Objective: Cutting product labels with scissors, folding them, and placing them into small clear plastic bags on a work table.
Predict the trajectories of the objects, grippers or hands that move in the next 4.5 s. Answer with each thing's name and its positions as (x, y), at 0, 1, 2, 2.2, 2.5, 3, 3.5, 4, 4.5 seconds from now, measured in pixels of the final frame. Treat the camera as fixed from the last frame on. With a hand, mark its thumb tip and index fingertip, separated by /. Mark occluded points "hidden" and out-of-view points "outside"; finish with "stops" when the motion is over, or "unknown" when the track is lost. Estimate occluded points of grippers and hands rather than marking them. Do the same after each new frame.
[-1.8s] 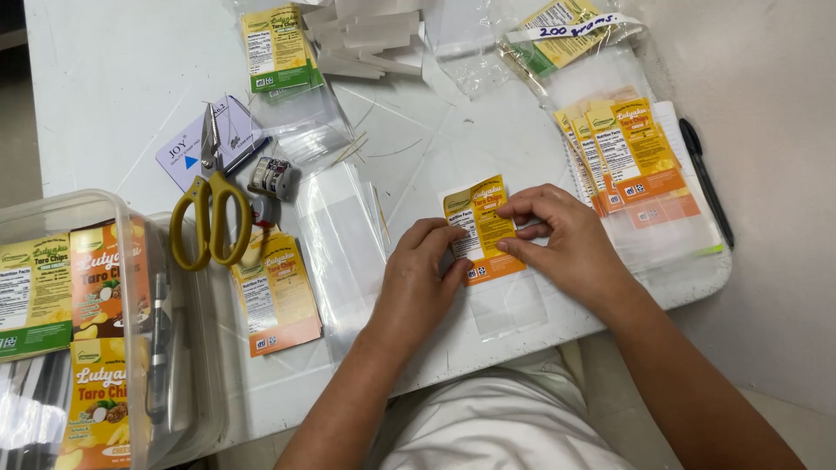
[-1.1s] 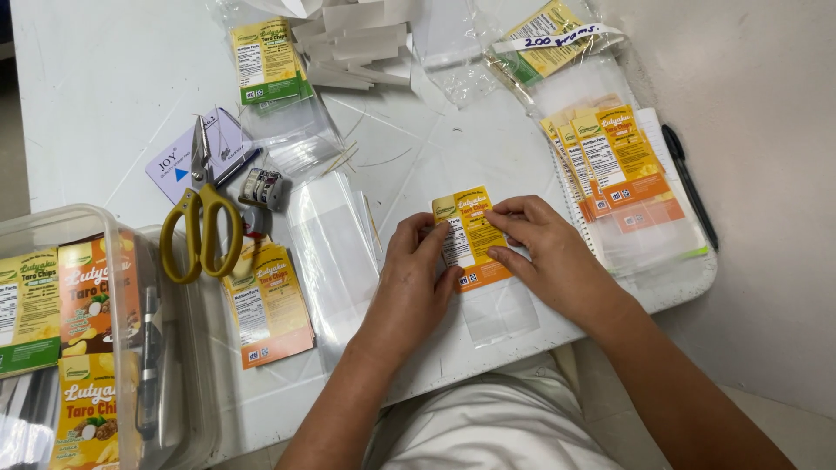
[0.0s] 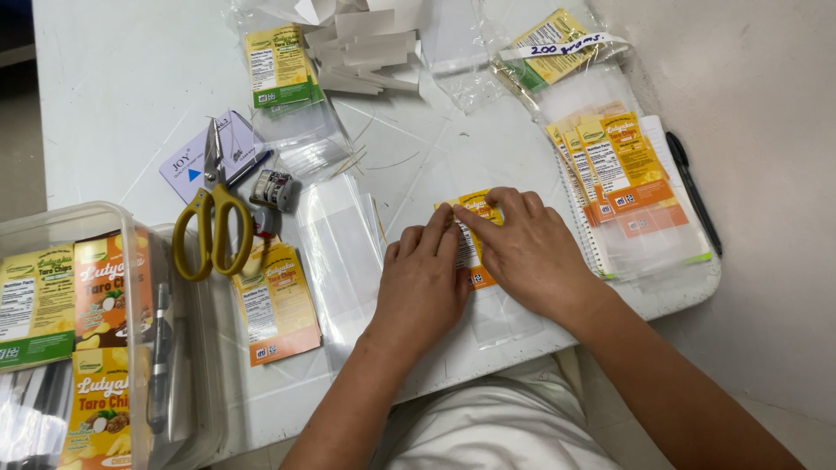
yellow-orange product label: (473, 239) (485, 230) (484, 231) (482, 232) (529, 183) (609, 164) stops
clear plastic bag with white panel: (490, 264) (490, 264) (495, 247) (493, 249) (539, 197) (620, 190) stops
yellow-orange product label: (277, 304) (277, 304) (277, 304) (277, 304) (277, 304) (277, 304) (275, 317) (288, 353) (340, 328)
clear plastic bag with white panel: (345, 265) (345, 265) (345, 265) (345, 265) (345, 265) (345, 265) (344, 287) (342, 275) (462, 233)
left hand: (461, 275)/(455, 228) (456, 251)/(453, 251) outside (341, 15)/outside (240, 224)/(222, 187) (309, 359)/(278, 318) (257, 384)/(269, 347) (291, 400)/(281, 382) (333, 383)/(336, 361)
right hand: (488, 239)/(463, 215) (451, 224)/(449, 213) (485, 292)/(500, 186) (489, 289)/(497, 182) (580, 196)/(577, 146) (454, 284)/(440, 242) (362, 334)/(368, 241) (369, 320)/(369, 239) (498, 272)/(489, 235)

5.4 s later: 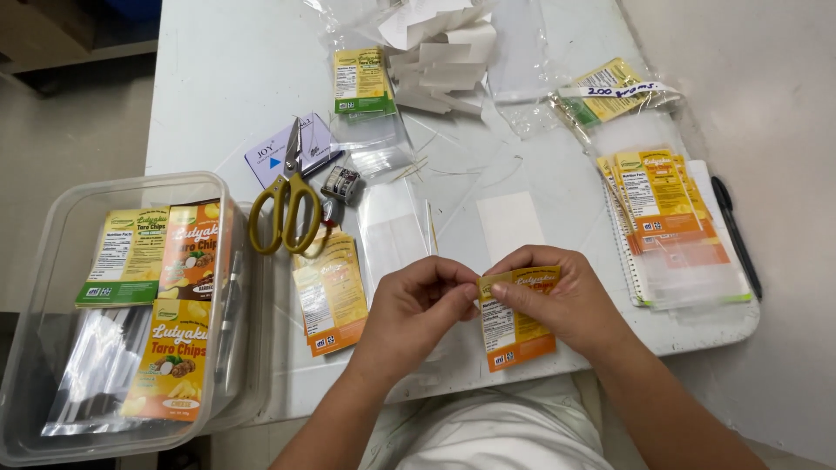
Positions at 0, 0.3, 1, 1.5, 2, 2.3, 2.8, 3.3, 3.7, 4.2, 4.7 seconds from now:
left hand: (475, 293)/(477, 285) (483, 299)/(489, 297) (487, 296)/(487, 298) (484, 300)/(485, 306) (478, 298)/(481, 298) (479, 302)/(490, 303) stops
right hand: (488, 290)/(487, 279) (493, 295)/(494, 290) (490, 295)/(494, 290) (495, 298)/(493, 293) (496, 295)/(497, 295) (498, 299)/(498, 295) (503, 306)/(501, 301) (501, 305)/(499, 299) (499, 303)/(497, 297) (499, 302)/(497, 296) (502, 310)/(500, 303)

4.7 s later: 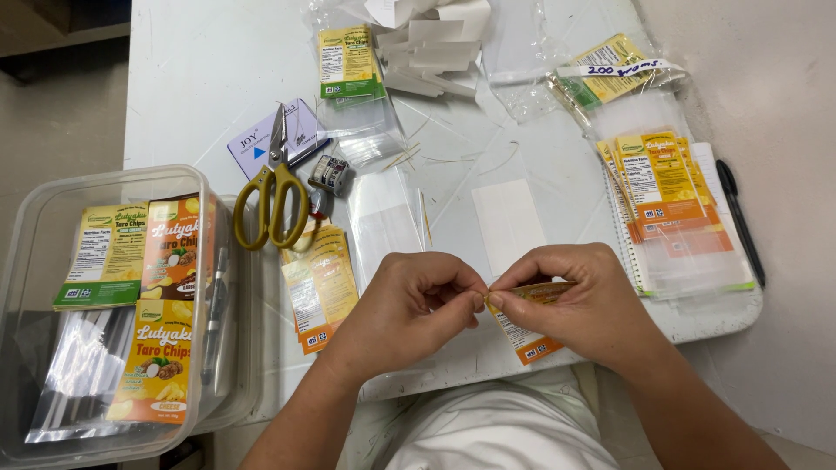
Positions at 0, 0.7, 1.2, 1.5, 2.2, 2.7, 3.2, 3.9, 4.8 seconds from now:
yellow-orange product label: (529, 320) (515, 279) (486, 277) (478, 258) (519, 230) (510, 254) (516, 222) (515, 224) (515, 182)
left hand: (475, 298)/(483, 304) (469, 287)/(473, 295) (479, 295)/(483, 301) (514, 308)/(481, 278) (504, 271)/(487, 230) (485, 239)/(484, 235) (483, 229)/(488, 215) (492, 247)/(492, 221) (283, 202)/(281, 185)
right hand: (498, 305)/(496, 298) (492, 283)/(529, 211) (500, 290)/(497, 261) (499, 282)/(498, 269) (535, 253)/(521, 229) (513, 230)/(517, 233) (531, 228)/(543, 203) (529, 239)/(531, 204) (489, 184)/(492, 197)

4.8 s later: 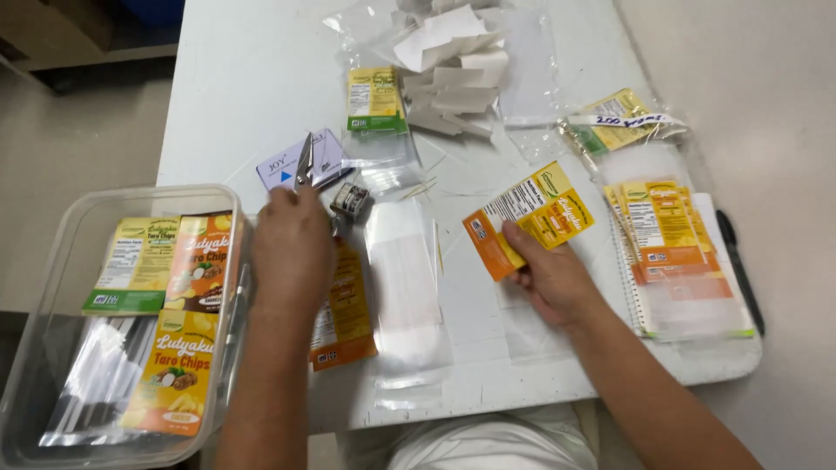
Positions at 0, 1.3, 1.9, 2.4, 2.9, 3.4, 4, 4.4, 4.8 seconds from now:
yellow-handled scissors: (300, 193) (464, 263) (467, 262) (468, 262) (468, 262) (469, 260) (466, 254) (322, 193) (307, 199)
yellow-orange product label: (529, 221) (560, 176) (567, 180) (572, 183) (572, 181) (573, 181) (569, 182) (554, 196) (530, 246)
left hand: (311, 225)/(311, 209) (467, 308)/(442, 232) (468, 310)/(447, 233) (466, 311)/(452, 235) (465, 310)/(455, 239) (465, 309)/(457, 238) (480, 291)/(464, 237) (333, 219)/(303, 193) (319, 226)/(308, 201)
right hand: (505, 221)/(506, 233) (505, 179)/(516, 155) (510, 182)/(525, 157) (512, 184)/(525, 159) (513, 184)/(528, 158) (511, 182)/(524, 157) (512, 183)/(526, 160) (537, 191)/(513, 195) (511, 236)/(517, 257)

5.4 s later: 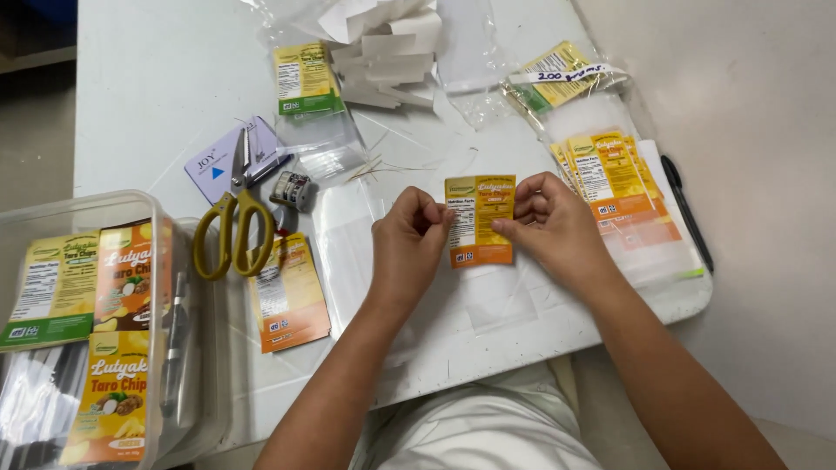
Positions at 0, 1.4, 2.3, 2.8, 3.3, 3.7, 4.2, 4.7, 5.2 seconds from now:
left hand: (454, 216)/(439, 225) (454, 263)/(457, 232) (455, 261)/(452, 217) (454, 260)/(451, 217) (454, 260)/(449, 216) (455, 259)/(448, 217) (442, 278)/(445, 246) (451, 237)/(453, 227) (475, 329)/(484, 334)
right hand: (493, 230)/(516, 197) (497, 249)/(497, 219) (499, 249)/(491, 214) (498, 246)/(491, 212) (497, 247)/(489, 211) (493, 234)/(489, 211) (450, 206)/(453, 199) (452, 214)/(457, 195) (445, 223)/(451, 196)

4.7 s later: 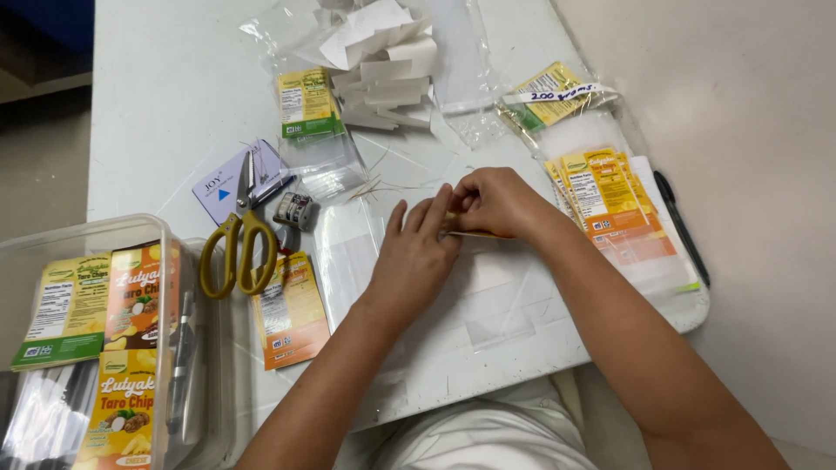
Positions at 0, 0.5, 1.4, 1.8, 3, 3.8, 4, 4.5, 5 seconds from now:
yellow-orange product label: (481, 230) (469, 247) (490, 239) (602, 202) (600, 210) stops
clear plastic bag with white panel: (486, 269) (486, 269) (502, 262) (612, 222) (609, 232) stops
yellow-orange product label: (291, 311) (291, 311) (291, 311) (291, 311) (275, 345) (436, 299) (427, 308) (426, 308) (435, 236)
clear plastic bag with white panel: (353, 278) (353, 278) (353, 278) (353, 278) (417, 271) (465, 281) stops
white backing paper: hidden (509, 369) (364, 38) stops
left hand: (451, 252)/(453, 242) (474, 343)/(483, 347) (359, 165)/(353, 115) (301, 335)/(291, 305) (292, 391)/(305, 363) (355, 340)/(354, 306) (373, 281)/(385, 262) (393, 258)/(396, 251) (236, 266)/(231, 252)
right hand: (451, 229)/(456, 210) (445, 238)/(450, 211) (508, 239)/(512, 173) (619, 202)/(624, 163) (452, 281)/(453, 230) (441, 257)/(426, 266) (429, 255)/(417, 269) (400, 316)/(415, 288) (410, 263)/(422, 247)

